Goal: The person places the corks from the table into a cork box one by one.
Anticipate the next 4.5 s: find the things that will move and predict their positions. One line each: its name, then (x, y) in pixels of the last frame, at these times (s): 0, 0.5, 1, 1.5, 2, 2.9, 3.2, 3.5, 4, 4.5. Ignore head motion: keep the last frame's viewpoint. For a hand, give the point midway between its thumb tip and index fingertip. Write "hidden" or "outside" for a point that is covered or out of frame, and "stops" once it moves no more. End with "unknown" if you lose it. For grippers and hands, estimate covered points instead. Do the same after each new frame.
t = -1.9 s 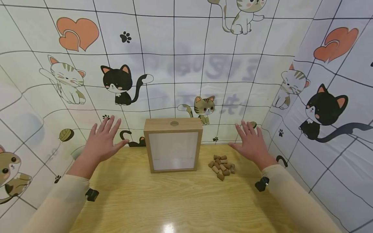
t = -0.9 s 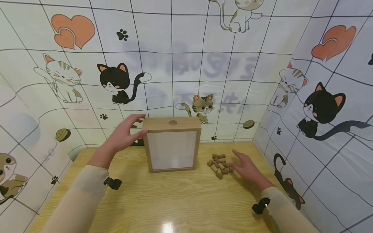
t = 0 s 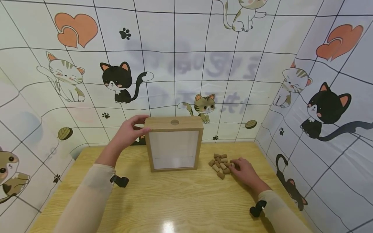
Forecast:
tan cork: (233, 166) (233, 165) (235, 156) (228, 132) (208, 114) (180, 113) (177, 117) (175, 118) (160, 159) (160, 159)
right hand: (232, 165) (232, 165) (234, 156) (228, 132) (209, 115) (180, 114) (177, 117) (176, 118) (177, 119) (197, 120)

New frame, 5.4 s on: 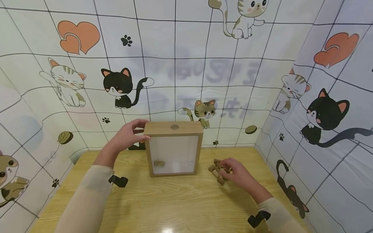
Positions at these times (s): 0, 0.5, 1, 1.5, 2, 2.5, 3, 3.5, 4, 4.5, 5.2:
tan cork: (221, 181) (221, 181) (221, 181) (220, 180) (221, 177) (220, 164) (218, 144) (210, 130) (193, 122) (180, 121) (175, 124)
right hand: (221, 170) (221, 181) (221, 183) (221, 183) (223, 179) (221, 164) (220, 144) (212, 130) (197, 122) (184, 120) (178, 123)

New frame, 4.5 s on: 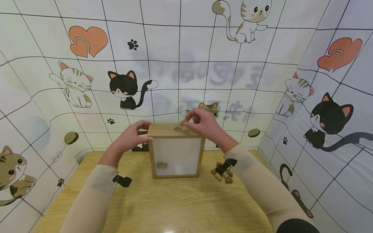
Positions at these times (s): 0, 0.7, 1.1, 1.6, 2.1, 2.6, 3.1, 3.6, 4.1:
tan cork: (184, 122) (178, 125) (177, 127) (170, 167) stops
right hand: (188, 122) (181, 125) (180, 127) (180, 126) (191, 126) (211, 134) (226, 155) (229, 171) (231, 178)

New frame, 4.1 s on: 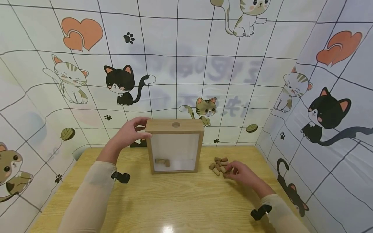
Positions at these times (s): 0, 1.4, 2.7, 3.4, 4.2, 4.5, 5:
tan cork: (226, 175) (227, 173) (224, 143) (210, 124) (191, 121) (185, 120) (178, 121)
right hand: (229, 173) (228, 174) (225, 144) (211, 126) (194, 122) (188, 121) (182, 120)

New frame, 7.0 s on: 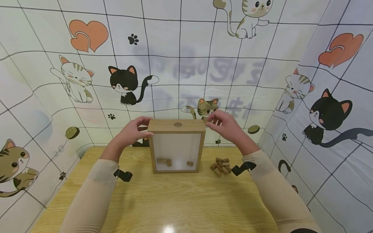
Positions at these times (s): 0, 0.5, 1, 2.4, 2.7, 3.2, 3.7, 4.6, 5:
tan cork: (217, 172) (217, 172) (217, 172) (217, 171) (217, 171) (217, 172) (216, 167) (217, 160) (216, 151)
right hand: (209, 123) (221, 133) (221, 149) (218, 172) (218, 172) (218, 173) (218, 169) (219, 160) (219, 151)

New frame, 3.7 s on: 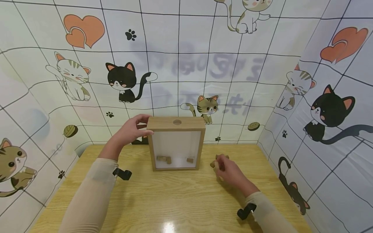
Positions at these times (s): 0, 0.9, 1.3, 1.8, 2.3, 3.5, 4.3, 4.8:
tan cork: (216, 165) (217, 157) (216, 149) (218, 133) (214, 122) (188, 116) (179, 121) (183, 161)
right hand: (218, 166) (219, 157) (219, 149) (219, 132) (214, 123) (187, 115) (179, 121) (179, 121)

